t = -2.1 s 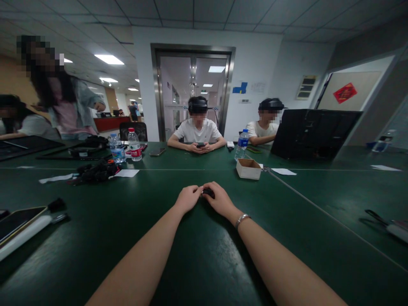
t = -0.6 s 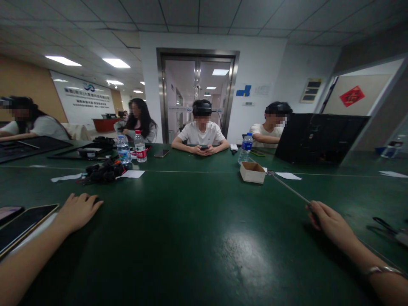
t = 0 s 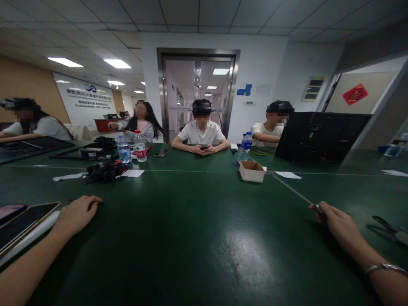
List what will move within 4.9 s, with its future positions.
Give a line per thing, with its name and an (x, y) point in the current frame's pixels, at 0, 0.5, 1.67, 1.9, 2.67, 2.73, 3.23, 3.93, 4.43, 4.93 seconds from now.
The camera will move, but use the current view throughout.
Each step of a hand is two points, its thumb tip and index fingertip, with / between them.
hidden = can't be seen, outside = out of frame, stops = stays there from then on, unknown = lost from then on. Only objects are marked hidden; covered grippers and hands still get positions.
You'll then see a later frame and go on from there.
black plastic mount: (322, 217) (323, 216) (323, 218) (326, 217) hidden hidden hidden hidden (328, 223) (328, 223)
black plastic mount: hidden hidden hidden hidden hidden hidden (203, 202) (202, 199) (197, 195) (196, 193)
silver thumb screw: (314, 207) hidden (321, 208) (325, 210) hidden hidden hidden hidden (320, 216) (320, 216)
left hand: (97, 202)/(100, 203) (97, 203)/(102, 203) (98, 202)/(102, 202) (97, 203)/(101, 203) (117, 207)/(122, 207) (126, 208)/(131, 208) (205, 202)/(210, 205) (207, 202)/(206, 198) (207, 193)/(203, 198) (193, 180)/(195, 187)
right hand: (319, 201)/(313, 209) (317, 201)/(318, 208) (325, 201)/(320, 206) (329, 203)/(321, 208) (319, 207)/(315, 209) (321, 207)/(316, 208) (316, 211)/(311, 212) (313, 205)/(314, 209) (270, 201)/(268, 193) (193, 198)/(193, 194)

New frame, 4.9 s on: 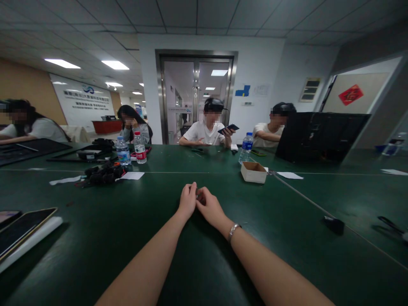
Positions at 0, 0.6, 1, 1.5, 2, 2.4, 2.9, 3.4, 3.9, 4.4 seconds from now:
black plastic mount: (200, 196) (204, 196) (205, 196) (211, 194) (211, 193) (208, 192) stops
left hand: (195, 182)/(197, 189) (202, 186)/(204, 190) (200, 187)/(206, 188) (202, 192)/(200, 185) (199, 189)/(202, 187) (200, 189)/(198, 188) (202, 189)/(199, 190) (200, 185)/(196, 197) (198, 184)/(196, 198) (199, 186)/(199, 190)
right hand: (195, 201)/(195, 197) (201, 201)/(198, 188) (198, 199)/(200, 194) (206, 193)/(209, 195) (208, 196)/(206, 190) (206, 196)/(203, 190) stops

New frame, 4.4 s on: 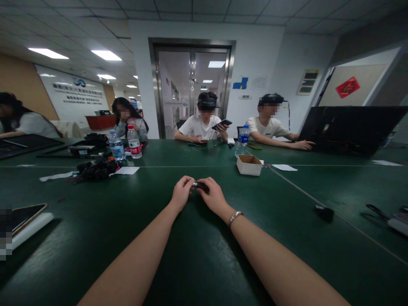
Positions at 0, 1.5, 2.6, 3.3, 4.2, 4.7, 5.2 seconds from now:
left hand: (194, 179)/(195, 183) (197, 186)/(199, 184) (201, 185)/(199, 188) (197, 180)/(199, 191) (201, 188)/(198, 187) (200, 183)/(199, 189) (199, 182)/(199, 191)
right hand: (199, 189)/(196, 184) (201, 186)/(201, 181) (205, 178)/(203, 182) stops

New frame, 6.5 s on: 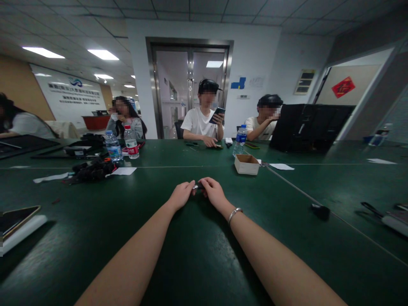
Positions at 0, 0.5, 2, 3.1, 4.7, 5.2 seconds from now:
black plastic mount: (322, 212) (322, 212) (322, 212) (322, 212) hidden (198, 190)
black plastic mount: (201, 186) (201, 186) (200, 182) (194, 190) hidden hidden
silver thumb screw: (195, 187) (194, 187) (196, 179) (191, 182) hidden hidden
left hand: (195, 182)/(195, 193) (194, 181)/(195, 193) (197, 179)/(198, 181) (190, 183)/(193, 184) unknown
right hand: (201, 181)/(199, 183) (201, 180)/(199, 183) (196, 185)/(198, 177) (193, 188)/(196, 177) (265, 198)/(258, 194) (197, 191)/(193, 190)

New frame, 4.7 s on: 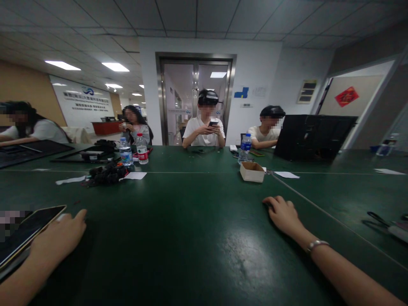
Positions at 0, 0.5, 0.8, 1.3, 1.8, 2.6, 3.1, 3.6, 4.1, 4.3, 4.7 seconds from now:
right hand: (271, 206)/(265, 202) (206, 196)/(201, 195) (206, 196)/(201, 195) (205, 198)/(202, 190) (211, 199)/(210, 191) (211, 194)/(207, 188) (211, 195)/(208, 189) (211, 195)/(208, 189) (206, 195)/(205, 191) stops

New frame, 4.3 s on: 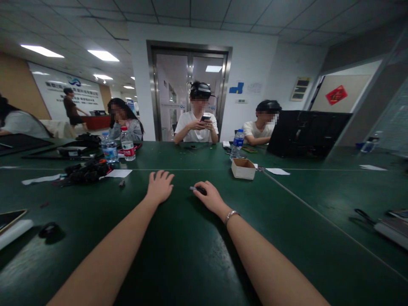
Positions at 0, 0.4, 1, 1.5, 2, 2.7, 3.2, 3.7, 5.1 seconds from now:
left hand: (172, 183)/(173, 177) (131, 192)/(129, 188) unknown

